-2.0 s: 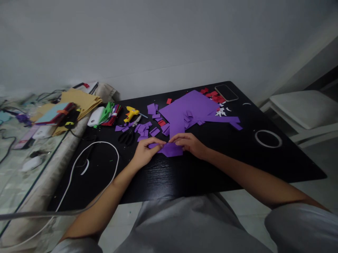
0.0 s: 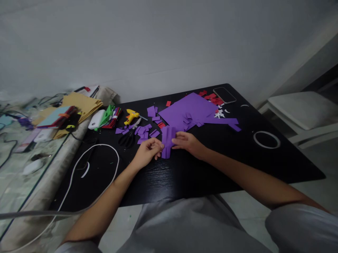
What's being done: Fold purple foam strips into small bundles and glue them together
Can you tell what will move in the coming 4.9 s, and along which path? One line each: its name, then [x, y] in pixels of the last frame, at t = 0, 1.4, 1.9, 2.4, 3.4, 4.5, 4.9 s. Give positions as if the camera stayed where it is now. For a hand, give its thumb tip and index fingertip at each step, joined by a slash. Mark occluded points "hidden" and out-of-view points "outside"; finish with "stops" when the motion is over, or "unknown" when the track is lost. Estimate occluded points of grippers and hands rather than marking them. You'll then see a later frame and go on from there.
purple foam strip: [168, 142] [169, 147] [168, 149] [168, 149] [168, 144] [168, 153] [168, 152]
left hand: [166, 147]/[162, 148] [159, 142]/[164, 143] [165, 148]/[166, 144] [166, 147]/[166, 148] [167, 148]/[164, 143] [164, 146]/[165, 146] [164, 148]/[165, 145]
right hand: [172, 141]/[171, 139] [173, 142]/[170, 141] [170, 149]/[171, 143] [170, 148]/[172, 142] [172, 142]/[173, 138] [172, 145]/[170, 144] [169, 149]/[171, 145]

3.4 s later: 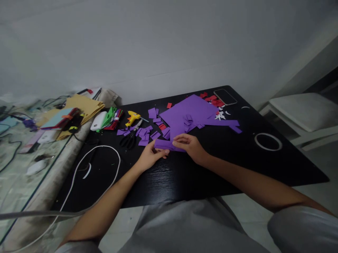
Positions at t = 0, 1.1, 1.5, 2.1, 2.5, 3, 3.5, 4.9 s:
purple foam strip: [169, 145] [169, 155] [168, 153] [168, 155] [168, 156] [168, 155] [167, 156] [170, 154]
right hand: [172, 143]/[174, 140] [173, 146]/[170, 146] [170, 150]/[172, 146] [170, 149]/[168, 148] [170, 148]/[168, 148] [169, 149]/[168, 148] [169, 149]/[168, 148] [171, 146]/[170, 148]

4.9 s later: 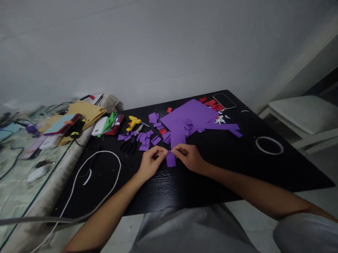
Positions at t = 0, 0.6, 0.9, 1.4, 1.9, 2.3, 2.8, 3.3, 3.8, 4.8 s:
purple foam strip: [171, 159] [172, 159] [172, 160] [173, 153] [174, 154] [173, 158] [176, 152] [176, 147] [179, 142] [179, 136]
black-handled scissors: [132, 141] [132, 141] [132, 141] [132, 141] [132, 141] [132, 141] [134, 136] [133, 136] [137, 135] [161, 147]
left hand: [168, 152]/[167, 153] [168, 155]/[168, 155] [167, 154]/[169, 152] [170, 157]/[170, 147] [162, 152]/[165, 149] [160, 151]/[166, 149] [135, 141]/[134, 139] [132, 145]/[128, 143] [138, 142]/[134, 143] [157, 157]/[153, 154]
right hand: [172, 151]/[171, 153] [172, 148]/[170, 154] [171, 153]/[169, 155] [173, 146]/[174, 149] [172, 147]/[172, 154] [170, 155]/[171, 154] [172, 149]/[174, 147] [174, 147]/[174, 142] [176, 141]/[177, 139] [179, 138]/[181, 134]

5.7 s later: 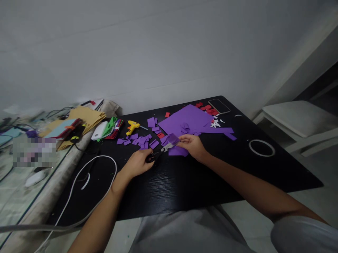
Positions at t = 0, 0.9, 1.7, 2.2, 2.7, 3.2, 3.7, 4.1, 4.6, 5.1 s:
purple foam strip: [175, 143] [174, 140] [175, 149] [174, 136] [177, 135] [175, 135] [174, 139] [174, 139] [174, 139] [176, 144]
black-handled scissors: [160, 153] [158, 153] [148, 144] [153, 142] [159, 148] [160, 150] [161, 152] [161, 152] [162, 152] [147, 138]
left hand: [155, 160]/[151, 160] [155, 159]/[152, 161] [153, 150]/[151, 156] [155, 154]/[150, 156] [155, 159]/[150, 159] [155, 161]/[152, 158] [158, 162]/[154, 160] [157, 163]/[154, 162] [157, 161]/[153, 163] [150, 147]/[144, 154]
right hand: [175, 144]/[177, 140] [175, 144]/[177, 140] [175, 146]/[173, 139] [177, 140]/[179, 136] [178, 138]/[180, 137] [177, 140]/[179, 138] [176, 142]/[176, 140] stops

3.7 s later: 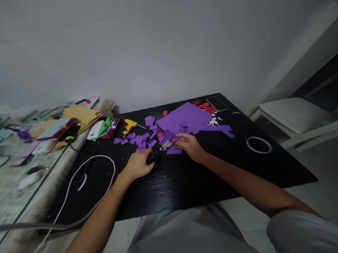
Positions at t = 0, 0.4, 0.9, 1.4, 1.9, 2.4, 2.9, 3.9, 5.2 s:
purple foam strip: [172, 138] [172, 138] [172, 138] [174, 142] [172, 146] [166, 153] stops
black-handled scissors: [159, 150] [159, 151] [160, 151] [145, 137] [144, 138] [146, 142] stops
left hand: [156, 161]/[152, 159] [155, 161]/[152, 161] [155, 160]/[151, 162] [147, 146]/[141, 153] [141, 147]/[137, 145] [160, 155]/[159, 156] [163, 157]/[163, 158] [159, 157]/[163, 155] [163, 153]/[161, 154]
right hand: [174, 141]/[174, 138] [174, 141]/[173, 138] [174, 141]/[174, 138] [173, 142]/[174, 139] [171, 150]/[171, 145] [166, 157]/[168, 152] [166, 156]/[166, 153] [169, 157]/[165, 151] [166, 161]/[163, 150]

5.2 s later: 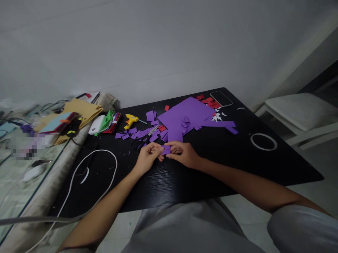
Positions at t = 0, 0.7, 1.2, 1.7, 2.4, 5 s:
purple foam strip: [166, 150] [168, 150] [169, 148] [168, 148] [172, 142] [173, 143]
yellow hot glue gun: [130, 120] [130, 120] [131, 119] [136, 117] [152, 141] [154, 146]
left hand: [165, 149]/[162, 150] [151, 139]/[151, 139] [134, 124]/[127, 121] [136, 125]/[136, 124] [154, 146]/[154, 150] [156, 150]/[151, 152]
right hand: [167, 156]/[164, 145] [168, 154]/[165, 146] [167, 153]/[167, 145] [169, 149]/[167, 143] [173, 143]/[172, 137] [173, 141]/[173, 136]

